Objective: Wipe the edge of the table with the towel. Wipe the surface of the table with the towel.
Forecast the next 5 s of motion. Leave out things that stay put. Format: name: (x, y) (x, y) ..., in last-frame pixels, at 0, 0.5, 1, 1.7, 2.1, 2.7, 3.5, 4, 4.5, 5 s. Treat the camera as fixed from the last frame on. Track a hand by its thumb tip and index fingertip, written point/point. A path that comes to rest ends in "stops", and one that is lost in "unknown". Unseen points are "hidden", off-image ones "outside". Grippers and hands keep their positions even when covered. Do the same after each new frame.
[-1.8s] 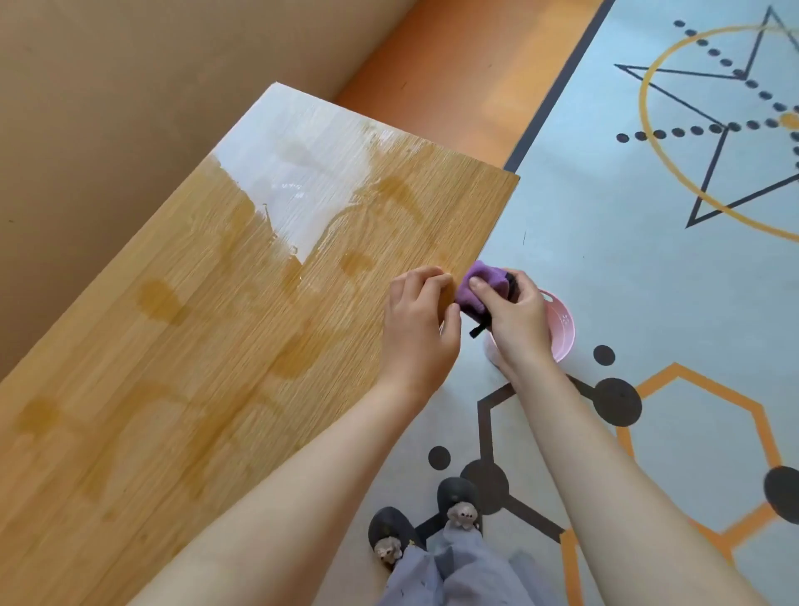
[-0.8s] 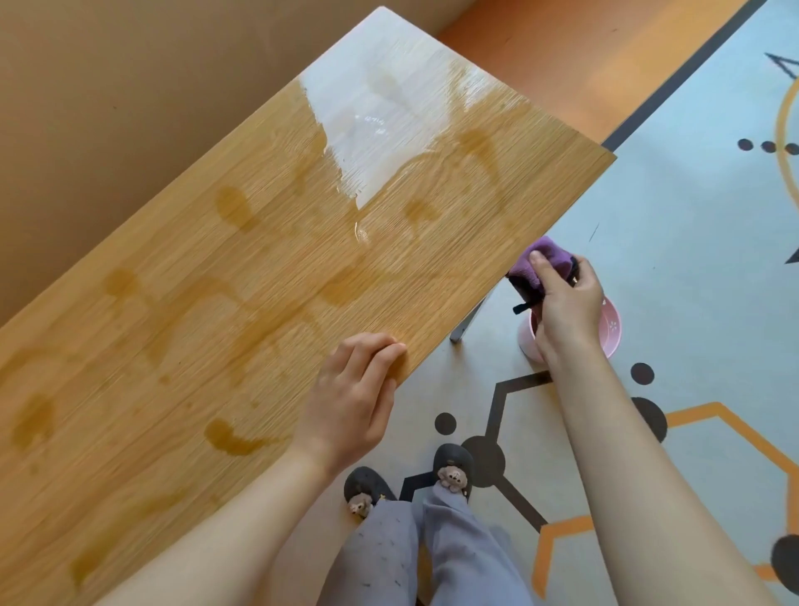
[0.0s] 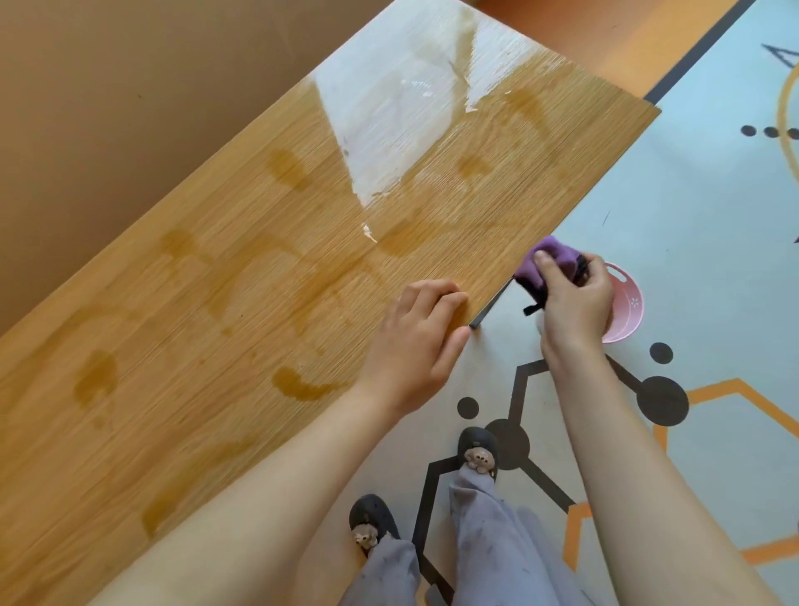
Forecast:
purple and black towel: (549, 267) (423, 407) (488, 337) (416, 415) (274, 573) (316, 529) (264, 581) outside outside outside
left hand: (464, 326)/(459, 296) (339, 450)/(344, 427) (341, 451)/(345, 426) (223, 581)/(229, 539) (225, 580)/(233, 541) (224, 585)/(231, 545) (251, 584)/(278, 565) outside outside outside
right hand: (540, 250)/(559, 256) (414, 391)/(422, 403) (477, 319)/(493, 323) (407, 397)/(422, 401) (265, 555)/(279, 573) (304, 512)/(319, 521) (254, 577)/(286, 568) (161, 561)/(168, 537) outside outside

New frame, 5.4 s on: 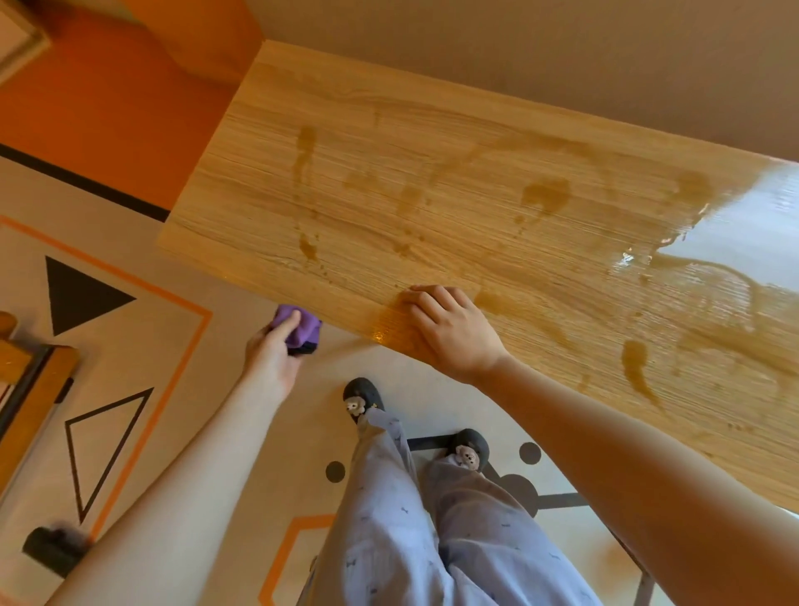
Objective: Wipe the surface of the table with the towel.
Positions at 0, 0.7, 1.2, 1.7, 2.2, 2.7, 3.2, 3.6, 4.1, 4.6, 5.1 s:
purple and black towel: (297, 329) (262, 316) (266, 315) (197, 287) (142, 262) (194, 254) (240, 214) (283, 144) (280, 33) (251, 62) (236, 78)
left hand: (299, 316)/(299, 317) (267, 306)/(268, 303) (271, 305)/(271, 301) (203, 275)/(197, 276) (150, 248)/(146, 248) (195, 240)/(198, 239) (234, 206)/(254, 202) (230, 164)/(236, 161) (240, 183)/(231, 173) (238, 179)/(230, 173) (237, 177)/(229, 171)
right hand: (413, 327)/(412, 307) (335, 256)/(340, 239) (322, 251)/(335, 233) (320, 246)/(335, 230) (320, 247)/(335, 231) (259, 228)/(265, 197) (245, 238)/(229, 195) (272, 143)/(280, 127) (277, 28)/(284, 17) (250, 60)/(252, 48) (242, 75)/(238, 66)

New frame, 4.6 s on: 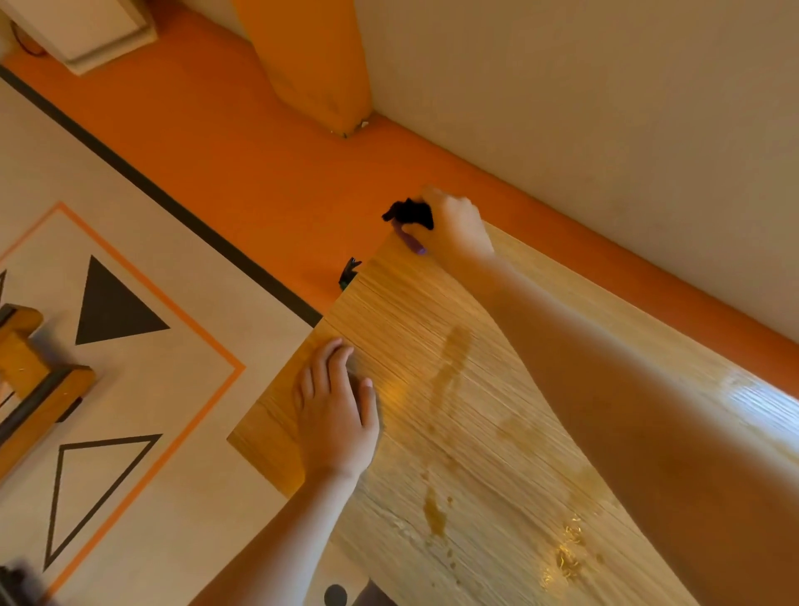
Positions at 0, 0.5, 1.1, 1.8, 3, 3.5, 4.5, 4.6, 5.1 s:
purple and black towel: (412, 222) (389, 239) (423, 209) (413, 223) (444, 246) (426, 265) (368, 313) (391, 289) (292, 373)
left hand: (363, 376)/(350, 353) (364, 378)/(351, 353) (364, 379)/(352, 353) (364, 379)/(352, 353) (365, 378)/(352, 351) (365, 378)/(351, 351) (363, 381)/(354, 356) (352, 385)/(345, 361) (316, 452)/(292, 419)
right hand: (413, 222)/(417, 206) (398, 238)/(396, 227) (429, 208)/(429, 196) (420, 223)/(422, 207) (450, 245)/(453, 227) (436, 262)/(439, 247) (379, 312)/(374, 293) (401, 287)/(398, 271) (306, 371)/(300, 356)

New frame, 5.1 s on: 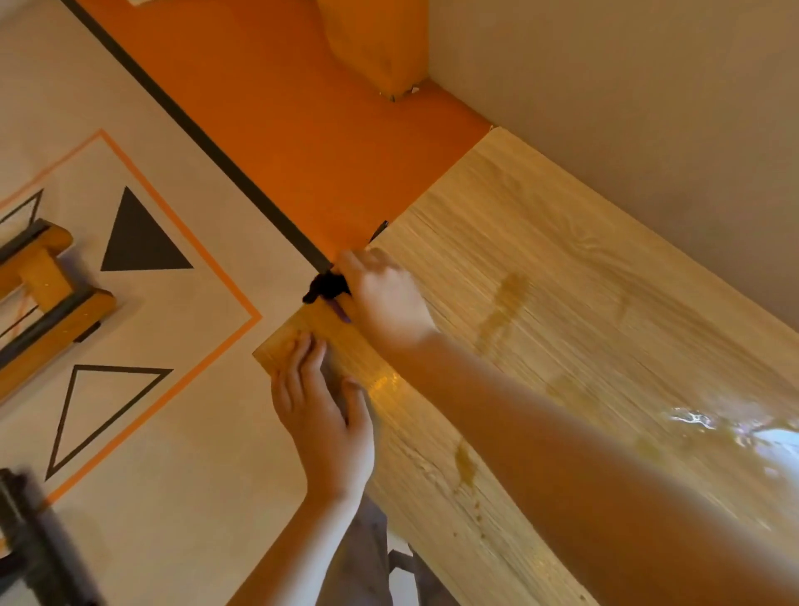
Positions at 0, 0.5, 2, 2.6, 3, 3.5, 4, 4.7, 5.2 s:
purple and black towel: (331, 292) (451, 187) (286, 355) (287, 359) (338, 311) (398, 321) (356, 404) (377, 419) (550, 256)
left hand: (344, 379)/(323, 342) (342, 383)/(305, 346) (332, 440)/(326, 422) (333, 441)/(336, 422) (335, 438)/(334, 420) (338, 431)/(331, 411) (340, 431)/(359, 422) (340, 429)/(357, 428) (338, 429)/(349, 425)
right hand: (345, 293)/(341, 276) (465, 190)/(461, 174) (290, 352)/(280, 343) (266, 370)/(281, 342) (323, 316)/(330, 291) (383, 325)/(392, 308) (344, 417)/(359, 388) (363, 430)/(379, 406) (544, 252)/(557, 245)

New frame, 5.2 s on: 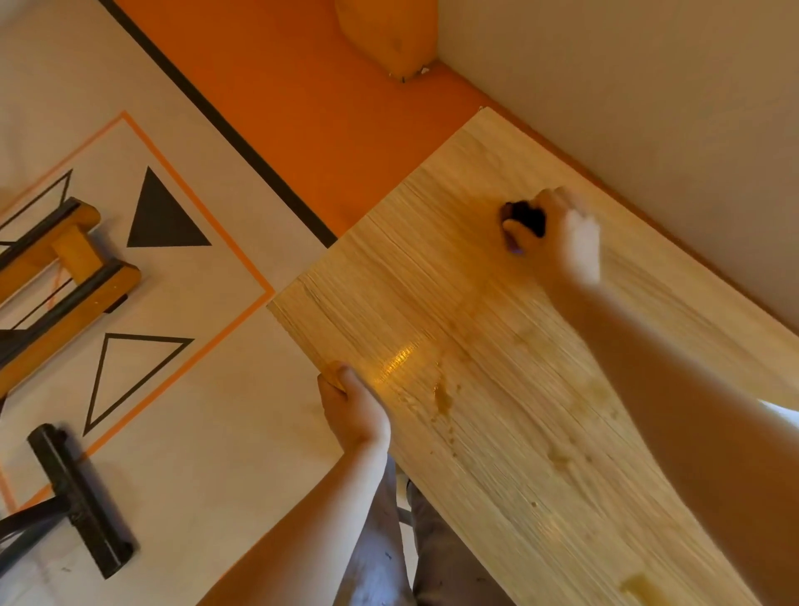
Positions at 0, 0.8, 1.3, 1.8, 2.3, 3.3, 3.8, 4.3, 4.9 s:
purple and black towel: (523, 224) (612, 210) (665, 237) (610, 231) (537, 220) (518, 271) (442, 267) (577, 381) (570, 391)
left hand: (337, 369)/(347, 370) (333, 369)/(342, 373) (351, 310)/(336, 271) (398, 281)/(404, 249) stops
right hand: (517, 220)/(530, 214) (604, 201)/(628, 199) (662, 225)/(682, 234) (607, 221)/(624, 234) (532, 213)/(552, 220) (509, 264)/(525, 277) (435, 263)/(451, 271) (562, 367)/(581, 387) (559, 375)/(574, 397)

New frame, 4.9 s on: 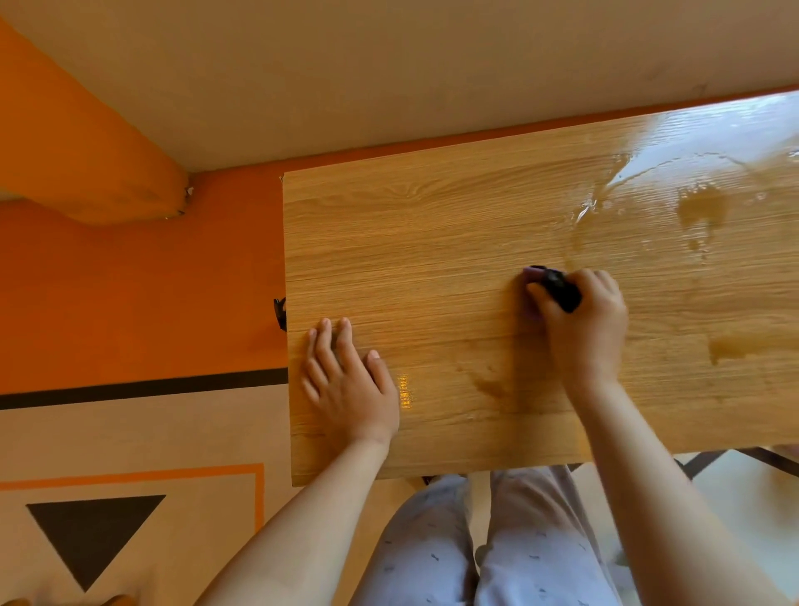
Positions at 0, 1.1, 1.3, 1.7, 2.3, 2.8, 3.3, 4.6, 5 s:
purple and black towel: (552, 289) (456, 374) (459, 390) (552, 397) (670, 427) (522, 436) (692, 437) (598, 325) (554, 133)
left hand: (368, 352)/(341, 324) (368, 353)/(341, 325) (368, 353)/(341, 324) (366, 355)/(340, 324) (368, 354)/(342, 323) (367, 353)/(341, 325) (479, 318)/(448, 287) stops
right hand: (535, 287)/(558, 290) (447, 375)/(472, 380) (450, 384)/(474, 393) (537, 395)/(563, 405) (664, 418)/(682, 433) (511, 436)/(541, 442) (688, 429)/(706, 442) (598, 339)/(594, 313) (550, 128)/(558, 116)

